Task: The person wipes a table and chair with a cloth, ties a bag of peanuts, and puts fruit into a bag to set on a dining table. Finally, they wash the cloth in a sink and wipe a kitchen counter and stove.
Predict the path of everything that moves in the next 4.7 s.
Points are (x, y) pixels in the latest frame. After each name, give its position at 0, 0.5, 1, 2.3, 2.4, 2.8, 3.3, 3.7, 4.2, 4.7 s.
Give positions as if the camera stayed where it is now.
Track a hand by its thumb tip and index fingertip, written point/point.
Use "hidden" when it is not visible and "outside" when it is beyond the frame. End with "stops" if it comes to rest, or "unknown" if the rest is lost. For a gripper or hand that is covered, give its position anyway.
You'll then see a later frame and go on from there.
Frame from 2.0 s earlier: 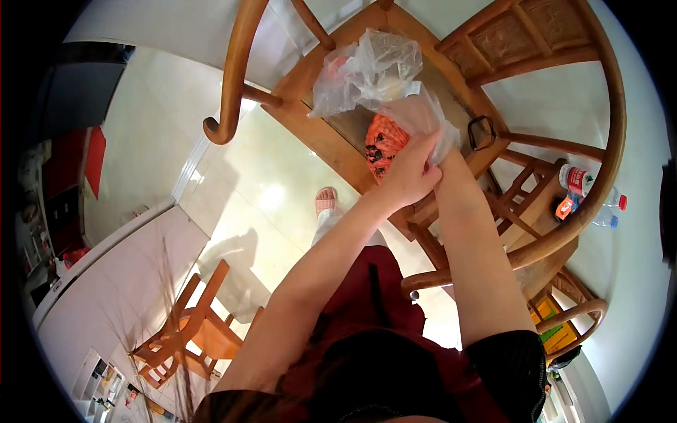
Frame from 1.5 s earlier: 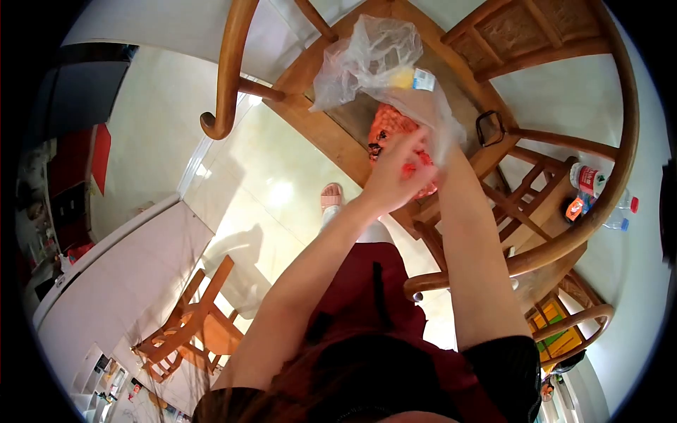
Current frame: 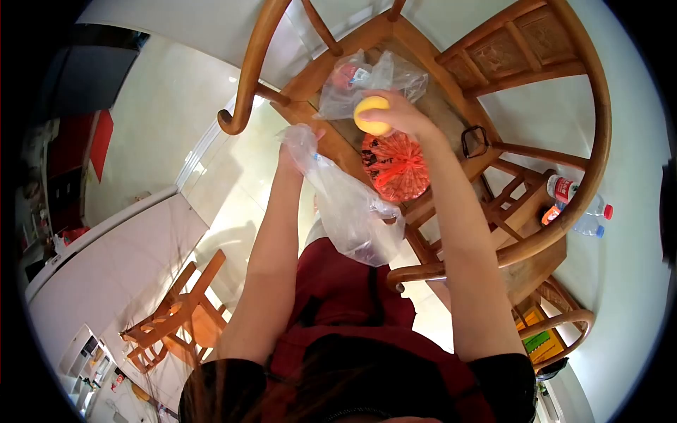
round yellow fruit: (372, 115) (348, 96) outside outside outside outside outside outside outside outside
clear plastic bag with label: (349, 206) (326, 204) (345, 240) (276, 380) (281, 386) (288, 393) (289, 392) (285, 394) (284, 408) (288, 406)
clear plastic bag with red apple: (370, 80) (328, 102) (302, 262) (255, 413) (260, 418) outside outside outside stops
left hand: (299, 128)/(303, 127) (261, 127)/(297, 133) (229, 214)/(280, 193) outside outside outside outside outside outside outside
right hand: (366, 114)/(368, 96) (341, 112)/(314, 74) outside outside outside outside outside outside outside outside

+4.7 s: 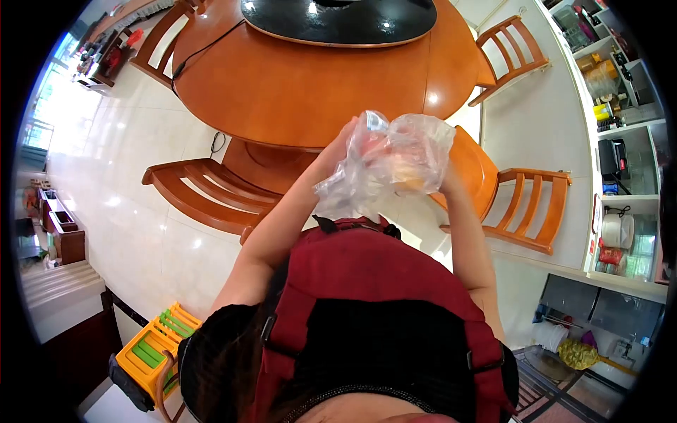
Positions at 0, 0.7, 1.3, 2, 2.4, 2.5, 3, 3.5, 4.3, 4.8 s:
round yellow fruit: (408, 172) (360, 66) (362, 66) (360, 38) (360, 6) outside outside (362, 1) outside outside
clear plastic bag with label: (341, 192) (354, 142) (360, 131) (354, 125) stops
clear plastic bag with red apple: (400, 151) (359, 44) (375, 47) (348, 17) outside outside outside outside outside outside
left hand: (360, 120)/(380, 126) (349, 51)/(369, 47) (349, 47)/(370, 42) (348, 34)/(352, 32) outside outside outside outside outside (341, 12)/(337, 2)
right hand: (411, 160)/(411, 136) (369, 74)/(360, 43) (385, 51)/(377, 34) (365, 9)/(366, 5) outside outside outside outside (353, 2)/outside (370, 24)/(361, 7)

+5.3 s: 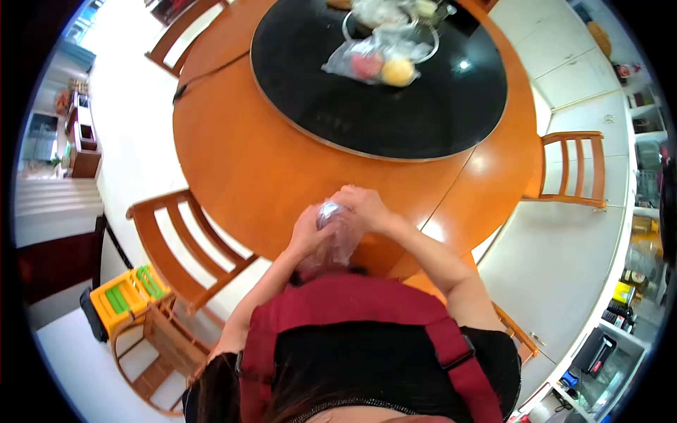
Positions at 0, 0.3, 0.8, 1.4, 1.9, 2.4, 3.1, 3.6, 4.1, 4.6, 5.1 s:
round yellow fruit: (398, 72) (398, 72) (399, 71) (399, 69) (399, 69) (399, 69) (395, 69) (411, 60) stops
clear plastic bag with label: (333, 235) (334, 201) (331, 206) (334, 227) (359, 192) (373, 142) (350, 133) (359, 131) (355, 141) (377, 155) (318, 229)
clear plastic bag with red apple: (373, 61) (373, 61) (375, 62) (376, 66) (376, 66) (376, 61) (377, 57) (394, 47) stops
glass bowl with fruit slices: (428, 10) (428, 10) (428, 10) (427, 5) (432, 20) (435, 28) (433, 23) (433, 23) (435, 28) (463, 51) (341, 160)
left hand: (336, 225)/(323, 197) (331, 173)/(332, 160) (334, 163)/(328, 168) (339, 180)/(345, 177) (380, 125)/(372, 107) (384, 76)/(381, 78) (361, 73)/(344, 51) (380, 70)/(364, 44) (364, 81)/(361, 68) (389, 70)/(399, 83) (315, 189)/(329, 173)
right hand: (340, 210)/(333, 200) (346, 171)/(341, 155) (404, 73)/(409, 62) (431, 8)/(424, 18) (442, 29)/(435, 37) (446, 40)/(441, 48) (387, 79)/(410, 53) (412, 68)/(426, 41) (446, 41)/(440, 46) (481, 77)/(477, 73) (350, 217)/(376, 192)

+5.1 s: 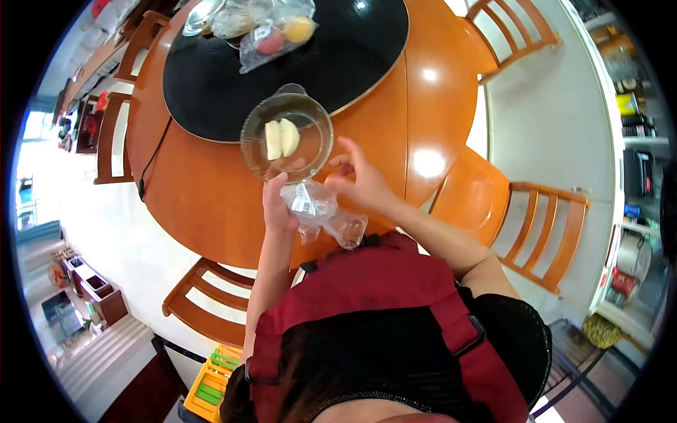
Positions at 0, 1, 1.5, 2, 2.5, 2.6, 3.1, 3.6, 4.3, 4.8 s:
clear plastic bag with label: (320, 213) (485, 338) (508, 383) (527, 386) (493, 414) (478, 422) outside outside (458, 421) (474, 419)
glass bowl with fruit slices: (287, 137) (512, 307) (530, 387) (539, 397) outside outside outside outside (468, 422) (483, 421)
left hand: (284, 175)/(289, 156) (486, 320)/(494, 298) (529, 379)/(526, 376) (543, 385)/(538, 385) (507, 414)/(502, 413) (493, 422)/(488, 421) outside outside (473, 421)/(474, 414) (488, 417)/(488, 412)
right hand: (328, 178)/(338, 144) (514, 334)/(517, 318) (521, 383)/(524, 376) (526, 394)/(533, 384) (485, 417)/(490, 411) outside outside outside outside outside

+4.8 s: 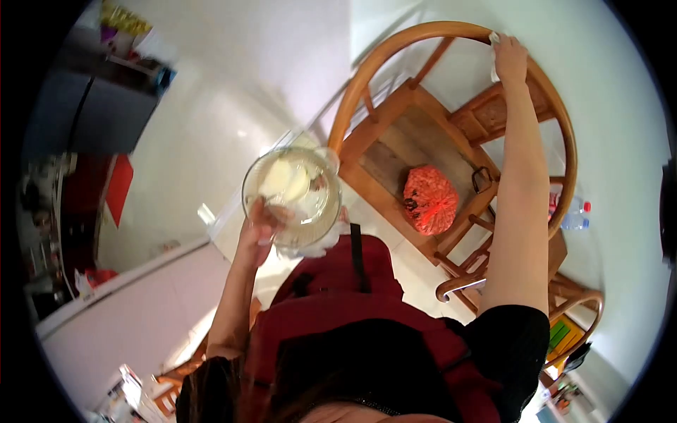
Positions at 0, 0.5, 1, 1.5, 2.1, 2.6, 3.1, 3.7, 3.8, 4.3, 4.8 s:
clear plastic bag with label: (315, 243) (277, 275) (193, 274) (106, 234) (72, 203) (62, 209) (57, 230) (61, 245) (63, 250) (67, 278) (79, 320)
glass bowl with fruit slices: (292, 197) (216, 236) (139, 254) (92, 204) (58, 202) (44, 222) (42, 240) (49, 272) (52, 277) (68, 313) (87, 341)
white cloth: (496, 55) (338, 130) (233, 194) (109, 196) (79, 191) (67, 191) (61, 221) (62, 240) (63, 242) (67, 270) (78, 313)
left hand: (267, 228)/(271, 195) (223, 260)/(232, 235) (162, 272)/(166, 252) (92, 231)/(96, 213) (65, 213)/(68, 210) (53, 224)/(57, 223) (53, 241)/(54, 238) (58, 271)/(60, 271) (61, 276)/(63, 275) (77, 316)/(80, 315) (93, 340)/(96, 340)
right hand: (497, 45)/(500, 39) (339, 123)/(335, 115) (213, 176)/(221, 178) (98, 177)/(101, 195) (70, 186)/(77, 195) (64, 195)/(65, 197) (59, 226)/(59, 233) (59, 242)/(60, 244) (60, 245)/(61, 247) (65, 276)/(67, 276) (77, 319)/(79, 320)

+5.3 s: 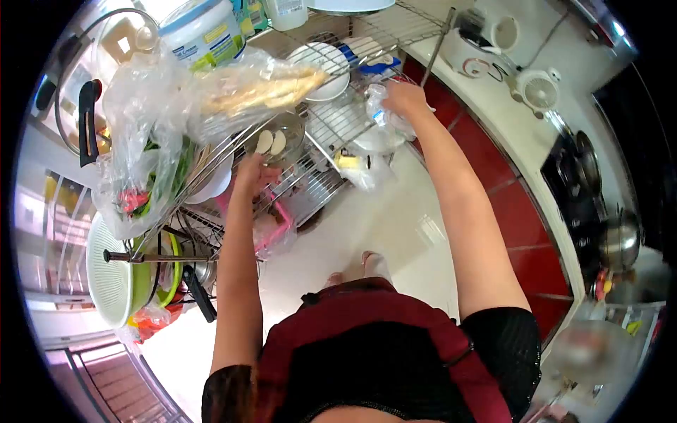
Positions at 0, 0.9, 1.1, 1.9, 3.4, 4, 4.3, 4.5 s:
clear plastic bag with label: (385, 112) (313, 132) (277, 140) (290, 146) (490, 306) outside outside outside
glass bowl with fruit slices: (275, 137) (277, 138) (274, 141) hidden (347, 235) hidden hidden hidden
white cloth: (402, 122) hidden hidden (308, 139) (462, 324) outside outside outside
left hand: (262, 156)/(268, 156) (250, 153)/(244, 154) (248, 155)/(247, 152) (277, 162)/(274, 157) (475, 308)/(494, 291) outside outside outside
right hand: (389, 102)/(393, 94) (305, 115)/(302, 98) (262, 121)/(255, 102) (297, 109)/(291, 104) (480, 334)/(495, 325) outside outside outside

